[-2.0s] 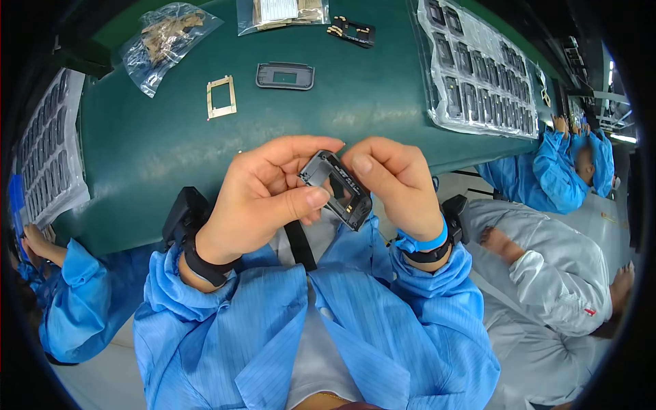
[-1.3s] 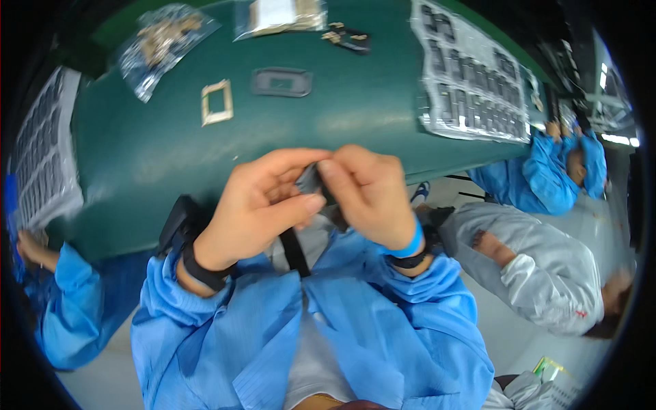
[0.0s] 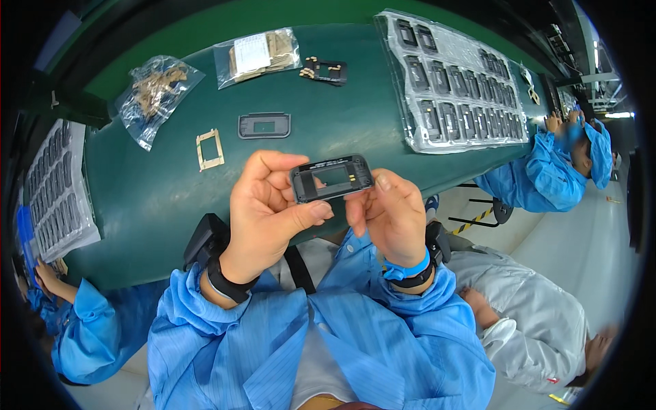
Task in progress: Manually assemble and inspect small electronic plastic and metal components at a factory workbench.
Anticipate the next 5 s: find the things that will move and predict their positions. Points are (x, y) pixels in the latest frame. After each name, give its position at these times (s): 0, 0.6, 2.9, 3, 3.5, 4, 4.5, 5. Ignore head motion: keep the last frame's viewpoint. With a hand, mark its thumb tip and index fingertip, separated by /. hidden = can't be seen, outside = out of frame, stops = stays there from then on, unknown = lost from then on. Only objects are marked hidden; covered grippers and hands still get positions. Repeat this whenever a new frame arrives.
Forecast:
dark gray plastic housing with gold contacts: (332, 178) (325, 194) (322, 204) (321, 204) (320, 205) (321, 207) (307, 221) (312, 263)
left hand: (322, 204)/(301, 159) (314, 216)/(290, 170) (280, 191)/(300, 182) (279, 192)/(300, 182) (284, 197)/(297, 180) (284, 204)/(299, 172) (277, 242)/(297, 184) (280, 247)/(315, 220)
right hand: (386, 176)/(350, 192) (371, 197)/(349, 203) (367, 202)/(346, 209) (367, 202)/(346, 209) (363, 207)/(344, 211) (367, 209)/(343, 214) (351, 237)/(339, 239) (330, 242)/(323, 237)

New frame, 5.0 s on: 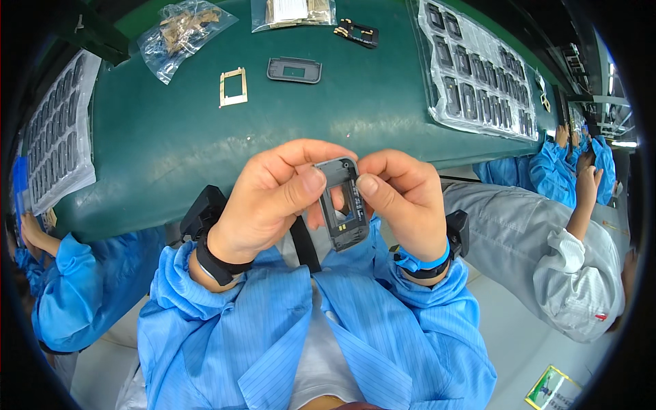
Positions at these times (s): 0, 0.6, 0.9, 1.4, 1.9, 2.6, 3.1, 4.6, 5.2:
dark gray plastic housing with gold contacts: (342, 202) (338, 199) (340, 202) (337, 203) (337, 205) (338, 208) (338, 209) (320, 148) (223, 160)
right hand: (365, 179)/(354, 176) (367, 171)/(353, 185) (362, 171)/(351, 185) (364, 171)/(351, 187) (363, 174)/(350, 189) (364, 179)/(351, 191) (367, 186)/(353, 194) (338, 152)/(324, 124) (233, 159)/(200, 139)

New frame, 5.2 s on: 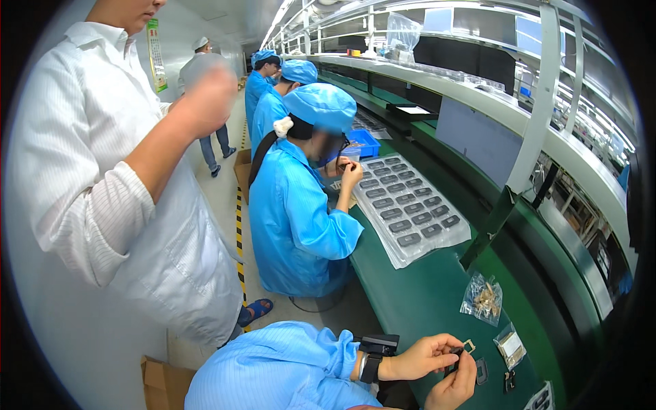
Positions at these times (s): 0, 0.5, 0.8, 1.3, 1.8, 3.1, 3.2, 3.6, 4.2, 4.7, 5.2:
dark gray plastic housing with gold contacts: (454, 361) (446, 282) (407, 273) (372, 278) (362, 264) (331, 249) (330, 249) (331, 244) (326, 240) (262, 159) (212, 89)
left hand: (454, 358)/(464, 346) (425, 299)/(430, 283) (388, 280)/(398, 269) (365, 283)/(375, 273) (356, 262)/(366, 255) (338, 250)/(346, 244) (337, 248)/(345, 243) (328, 232)/(336, 231) (324, 222)/(332, 227) (301, 209)/(306, 209) (320, 238)/(330, 235)
right hand: (462, 366)/(469, 352) (440, 320)/(442, 292) (419, 291)/(415, 278) (387, 284)/(382, 287) (375, 264)/(370, 267) (353, 248)/(348, 253) (352, 247)/(347, 251) (343, 231)/(340, 238) (336, 220)/(330, 230) (337, 225)/(330, 238) (344, 278)/(339, 285)

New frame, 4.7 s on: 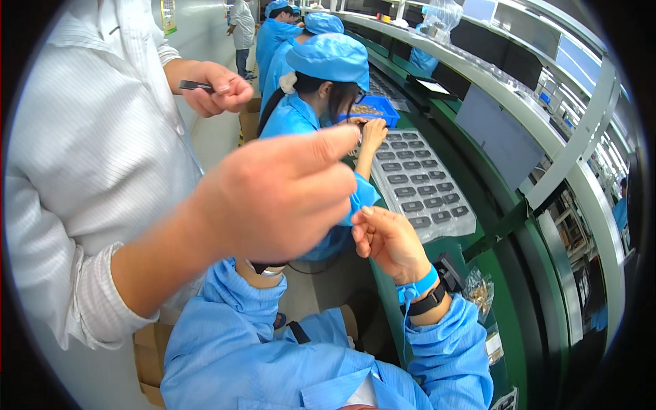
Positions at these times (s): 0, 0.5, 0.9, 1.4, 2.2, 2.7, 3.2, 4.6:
dark gray plastic housing with gold contacts: (304, 136) (238, 32) stops
left hand: (347, 201)/(351, 199) (341, 217)/(351, 215) (338, 284)/(345, 283) (338, 306)/(344, 304) (308, 292)/(315, 291) (300, 293)/(308, 292) (302, 296)/(310, 295) (303, 297)/(311, 297)
right hand: (367, 210)/(356, 222) (360, 261)/(353, 268) (359, 291)/(353, 296) (358, 123)/(351, 110) (266, 30)/(264, 38) (257, 36)/(258, 43) (255, 35)/(252, 40) (256, 35)/(252, 45)

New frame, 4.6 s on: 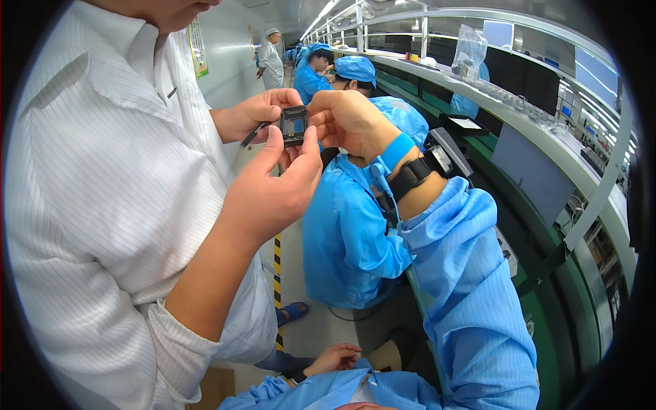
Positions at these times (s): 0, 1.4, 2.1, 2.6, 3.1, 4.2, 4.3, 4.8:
left hand: (353, 351)/(359, 350) (376, 352)/(381, 352) (385, 353)/(390, 355) (384, 360)/(389, 361) (386, 363)/(391, 364) (388, 363)/(394, 365) (388, 362)/(393, 364) (378, 358)/(384, 357)

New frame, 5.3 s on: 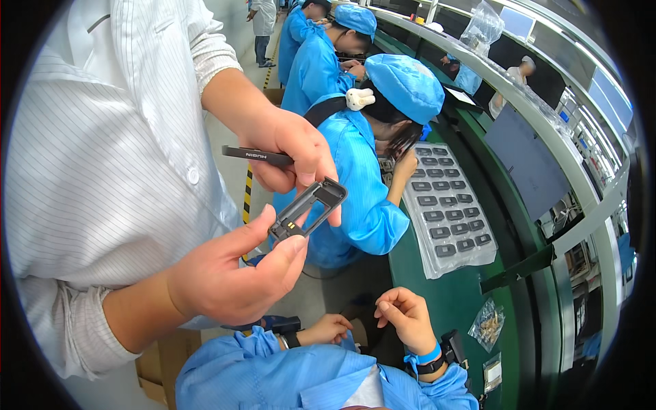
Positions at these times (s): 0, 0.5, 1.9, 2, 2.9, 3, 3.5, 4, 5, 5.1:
dark gray plastic housing with gold contacts: (305, 212) (305, 212) (305, 212) (305, 212) (419, 271) (420, 281) (415, 319) stops
left hand: (345, 328)/(351, 328) (344, 329)/(350, 330) (343, 335)/(347, 334) (333, 268)/(349, 278) (381, 290)/(391, 290) (381, 299)/(390, 283) (382, 343)/(423, 283) (362, 322)/(406, 306) (353, 338)/(401, 320) (353, 333)/(404, 313)
right hand: (384, 304)/(380, 304) (375, 305)/(373, 304) (389, 281)/(373, 287) (414, 257)/(384, 267) (443, 260)/(423, 274) (440, 271)/(422, 284) (436, 302)/(421, 317) (428, 304)/(416, 316) (417, 308)/(409, 311) (417, 308)/(408, 305)

